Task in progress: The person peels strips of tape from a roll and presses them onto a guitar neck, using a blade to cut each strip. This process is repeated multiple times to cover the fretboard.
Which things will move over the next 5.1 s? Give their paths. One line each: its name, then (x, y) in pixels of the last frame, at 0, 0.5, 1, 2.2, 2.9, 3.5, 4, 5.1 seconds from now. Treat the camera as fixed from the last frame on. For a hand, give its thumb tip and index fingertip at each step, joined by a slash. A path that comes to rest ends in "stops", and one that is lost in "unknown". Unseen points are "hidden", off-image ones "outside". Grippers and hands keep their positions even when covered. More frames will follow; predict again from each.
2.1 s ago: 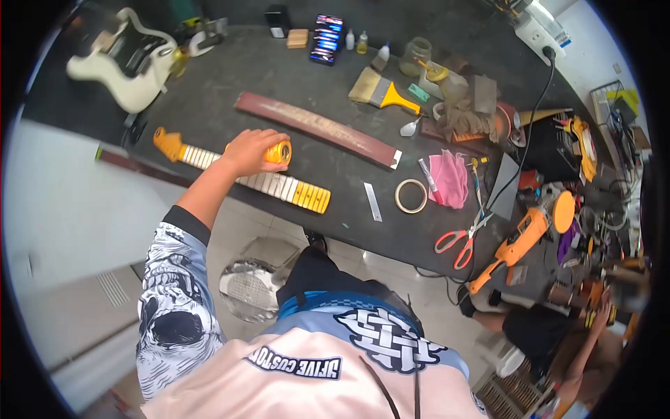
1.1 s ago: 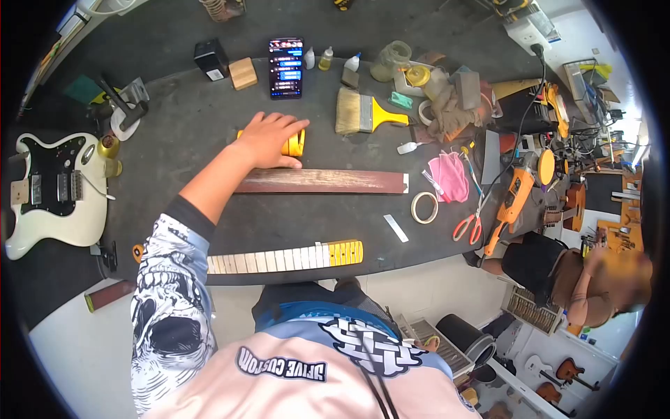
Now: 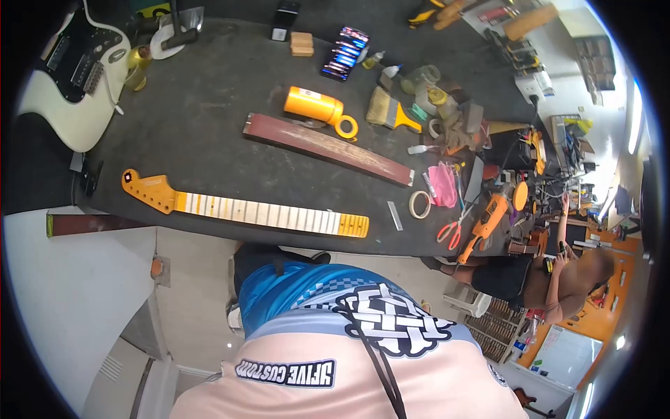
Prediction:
neon yellow-green tape roll: (437, 298) (410, 287) (399, 308) (316, 294) (331, 282) (331, 274) (332, 266) (328, 267)
left hand: (247, 311)/(245, 310) (242, 314)/(240, 313) (246, 284)/(247, 274) (312, 289)/(316, 280) (327, 268)/(337, 264) (326, 261)/(330, 251) (326, 282)/(331, 278) (324, 286)/(333, 283)
right hand: (405, 312)/(422, 298) (397, 296)/(411, 277) (385, 315)/(399, 301) (324, 323)/(330, 302) (337, 285)/(329, 277) (338, 287)/(335, 282) (346, 282)/(350, 278) (333, 286)/(339, 283)

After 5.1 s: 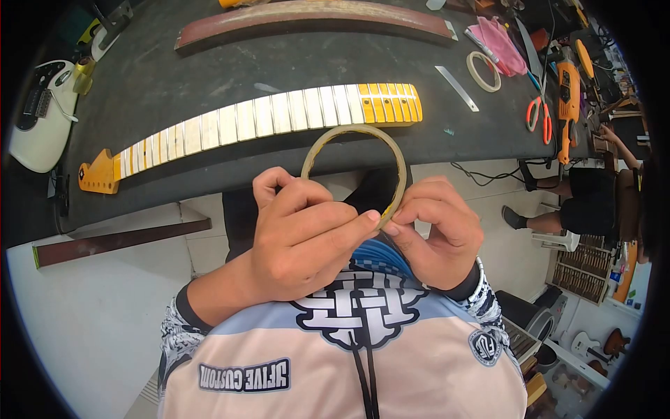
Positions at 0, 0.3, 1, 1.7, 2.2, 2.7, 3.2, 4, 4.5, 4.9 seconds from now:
neon yellow-green tape roll: (354, 178) (354, 186) (333, 247) (337, 265) (315, 184) (323, 180) (339, 206) (328, 218) (318, 220) (319, 228)
left hand: (360, 234)/(374, 215) (362, 238)/(374, 223) (346, 293)/(358, 289) (351, 304)/(356, 303) (341, 238)/(344, 221) (347, 229)/(344, 207) (359, 256)/(366, 241) (348, 265)/(350, 252) (342, 261)/(341, 248) (345, 268)/(346, 258)
right hand: (381, 227)/(394, 213) (384, 227)/(400, 211) (371, 278)/(375, 276) (373, 293)/(382, 288) (360, 221)/(364, 205) (363, 204)/(365, 188) (380, 238)/(385, 230) (360, 246)/(372, 238) (361, 250)/(372, 227) (366, 253)/(370, 248)

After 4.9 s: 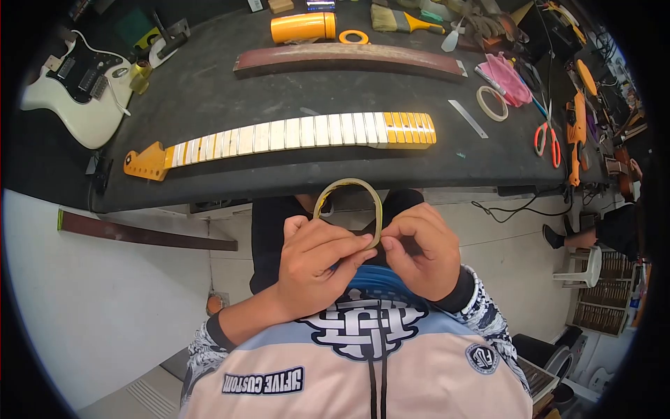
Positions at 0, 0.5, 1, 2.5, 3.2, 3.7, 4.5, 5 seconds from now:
neon yellow-green tape roll: (348, 215) (381, 274) (381, 268) (415, 189) (416, 173) (398, 181) (410, 176) (406, 167)
left hand: (367, 255)/(368, 241) (390, 289)/(390, 214) (396, 270)/(392, 239) (396, 114)/(389, 116) (394, 105)/(388, 107) (392, 102)/(387, 103) (388, 107)/(381, 107) (387, 107)/(379, 109)
right hand: (386, 241)/(389, 233) (395, 264)/(397, 257) (399, 247)/(403, 236) (409, 213)/(415, 148) (397, 154)/(400, 140) (395, 161)/(399, 146) (396, 167)/(393, 148) (392, 162)/(393, 148)

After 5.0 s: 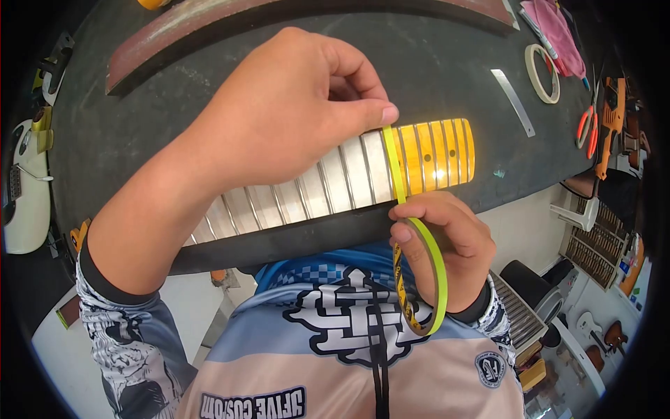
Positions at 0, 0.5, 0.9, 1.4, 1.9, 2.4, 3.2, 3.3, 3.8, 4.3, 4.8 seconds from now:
neon yellow-green tape roll: (419, 275) (418, 274) (416, 276) (419, 275) (413, 277) (412, 274) (406, 275) (406, 277) (410, 277) (408, 277) (404, 275)

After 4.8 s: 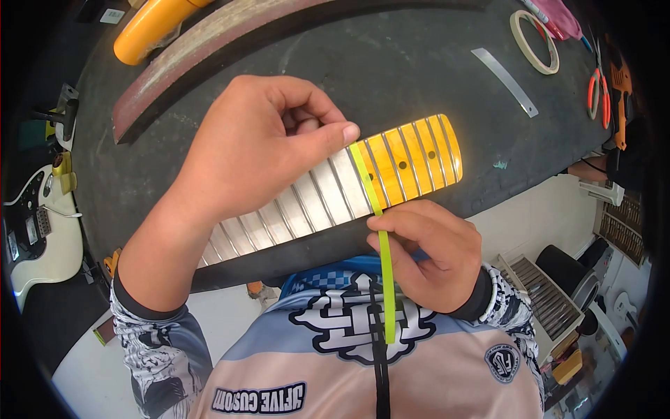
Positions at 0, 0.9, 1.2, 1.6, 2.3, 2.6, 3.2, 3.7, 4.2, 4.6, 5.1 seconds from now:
neon yellow-green tape roll: (387, 286) (377, 281) (384, 278) (388, 268) (395, 276) (392, 281) (393, 283) (394, 284) (397, 282) (385, 306) (382, 316)
silver utility blade: (506, 82) (506, 82) (506, 82) (506, 82) (506, 82) (489, 65) (500, 70) (412, 218) (398, 219) (507, 163) (512, 130)
left hand: (342, 135)/(327, 133) (340, 145)/(347, 93) (352, 205)/(357, 126) (364, 287)/(364, 244) (379, 246)/(381, 225) (370, 247)/(378, 227) (368, 245)/(378, 225) (369, 247)/(379, 229) (372, 249)/(381, 231) (368, 268)/(377, 258) (369, 280)/(380, 271)
right hand: (380, 237)/(374, 220) (376, 239)/(375, 219) (385, 245)/(380, 219) (384, 237)/(414, 232) (404, 251)/(423, 242) (518, 93)/(521, 77) (507, 86)/(512, 75) (468, 241)/(434, 216) (452, 244)/(416, 216) (512, 167)/(506, 144) (383, 206)/(351, 150)

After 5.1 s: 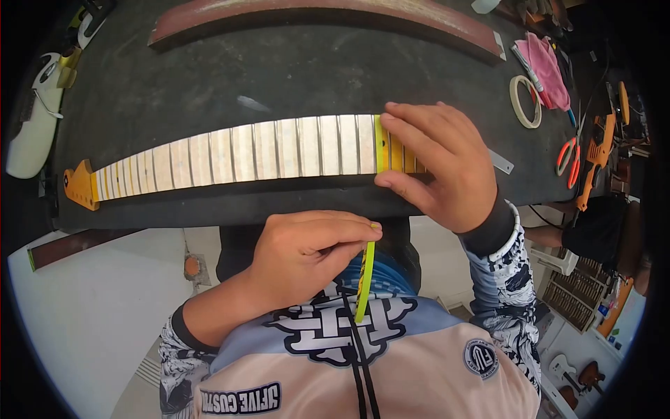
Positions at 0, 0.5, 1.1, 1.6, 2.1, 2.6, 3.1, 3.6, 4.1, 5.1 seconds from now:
neon yellow-green tape roll: (365, 280) (370, 282) (389, 287) (398, 252) (415, 239) (395, 239) stops
left hand: (358, 242)/(373, 232) (365, 243)/(382, 229) (391, 230)/(388, 178) (409, 150)/(393, 41) (398, 101)/(374, 36) unknown
right hand: (388, 176)/(387, 116) (397, 251)/(433, 192) (377, 250)/(408, 204) (376, 258)/(399, 192) (372, 237)/(390, 170) (381, 210)/(385, 180) (384, 202)/(383, 182) stops

